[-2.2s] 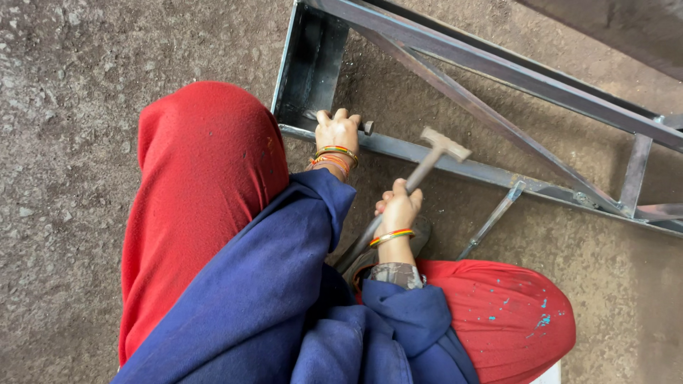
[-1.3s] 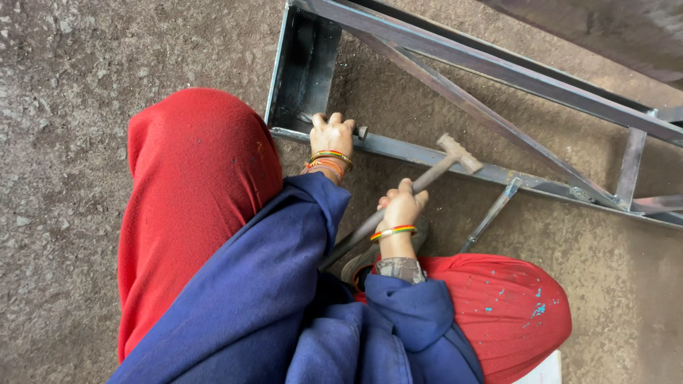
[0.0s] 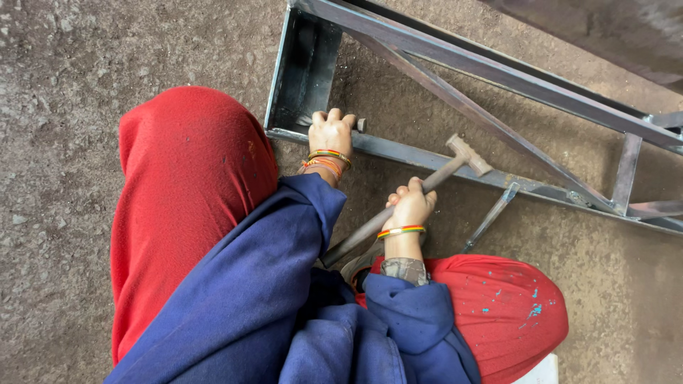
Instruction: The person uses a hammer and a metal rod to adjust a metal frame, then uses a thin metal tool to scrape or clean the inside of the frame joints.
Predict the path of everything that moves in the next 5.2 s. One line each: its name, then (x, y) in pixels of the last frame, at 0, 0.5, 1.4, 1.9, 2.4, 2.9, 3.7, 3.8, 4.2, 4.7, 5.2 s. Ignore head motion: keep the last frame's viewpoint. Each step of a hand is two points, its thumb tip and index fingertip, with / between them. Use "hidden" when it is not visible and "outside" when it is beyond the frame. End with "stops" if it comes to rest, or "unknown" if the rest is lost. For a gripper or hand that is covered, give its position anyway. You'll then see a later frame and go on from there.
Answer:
metal hammer: (425, 187) (420, 181) (364, 175) (378, 171) (407, 160) (366, 161) (367, 169) (382, 167) (374, 170) (366, 161) (369, 170)
metal rod chisel: (332, 123) (344, 130) (319, 116) (321, 117) (311, 109) (310, 111) (314, 115) (315, 113) (316, 117) (314, 110) (313, 117)
left hand: (347, 128)/(353, 124) (355, 130)/(360, 129) (330, 120)/(335, 114) (334, 116)/(338, 114) (321, 110)/(332, 98) (321, 113)/(332, 100) (328, 113)/(340, 100) (327, 113)/(339, 99) (332, 117)/(340, 106) (325, 109)/(335, 96) (326, 111)/(335, 100)
right hand: (412, 177)/(414, 182) (409, 172)/(411, 178) (357, 172)/(360, 177) (364, 170)/(368, 172) (385, 164)/(390, 162) (360, 168)/(371, 165) (361, 168)/(372, 165) (372, 167)/(381, 165) (363, 168)/(373, 165) (363, 168)/(375, 164) (357, 173)/(370, 167)

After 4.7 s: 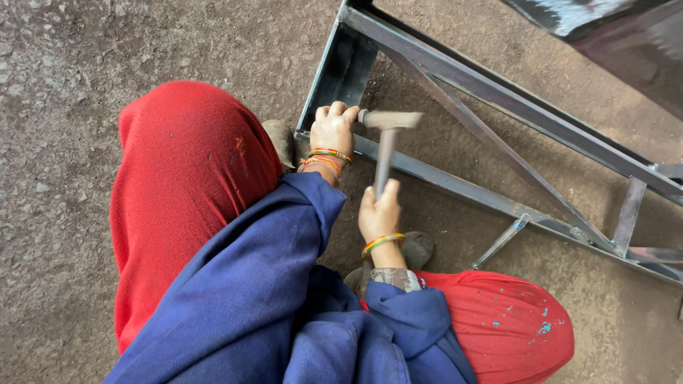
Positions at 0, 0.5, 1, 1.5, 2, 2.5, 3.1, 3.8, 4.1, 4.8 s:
metal hammer: (381, 179) (383, 187) (425, 182) (380, 186) (434, 184) (421, 180) (418, 181) (429, 179) (386, 182) (418, 186)
metal rod chisel: (336, 124) (335, 130) (337, 126) (337, 129) (341, 127) (337, 126) (337, 127) (336, 125) (331, 125) (324, 94)
left hand: (347, 124)/(358, 113) (348, 126)/(358, 117) (346, 128)/(358, 114) (348, 130)/(359, 120) (353, 126)/(363, 115) (352, 123)/(359, 115) (348, 125)/(360, 114) (348, 122)/(355, 113) (345, 122)/(352, 111) (339, 97)/(327, 90)
right hand: (378, 185)/(390, 183) (371, 189)/(385, 185) (398, 185)/(410, 184) (377, 194)/(392, 188) (408, 184)/(422, 180) (403, 183)/(412, 179) (392, 186)/(404, 183) (405, 180)/(418, 178) (376, 185)/(391, 180) (403, 184)/(410, 182)

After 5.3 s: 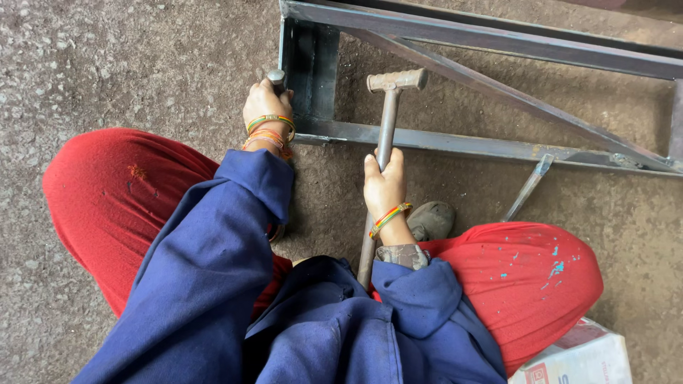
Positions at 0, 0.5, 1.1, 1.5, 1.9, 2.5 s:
metal hammer: (384, 153) (312, 112) (329, 97) (326, 117) (322, 115) (337, 117)
metal rod chisel: (274, 93) (280, 104) (274, 113) (274, 108) (288, 106) (283, 105)
left hand: (291, 92)/(275, 88) (294, 103)/(283, 100) (293, 111)/(280, 112) (288, 102)/(278, 101) (298, 108)/(287, 106) (295, 106)/(283, 104)
right hand: (369, 155)/(379, 151) (318, 131)/(331, 115) (325, 126)/(339, 110) (327, 138)/(339, 123) (323, 141)/(336, 127) (332, 140)/(345, 130)

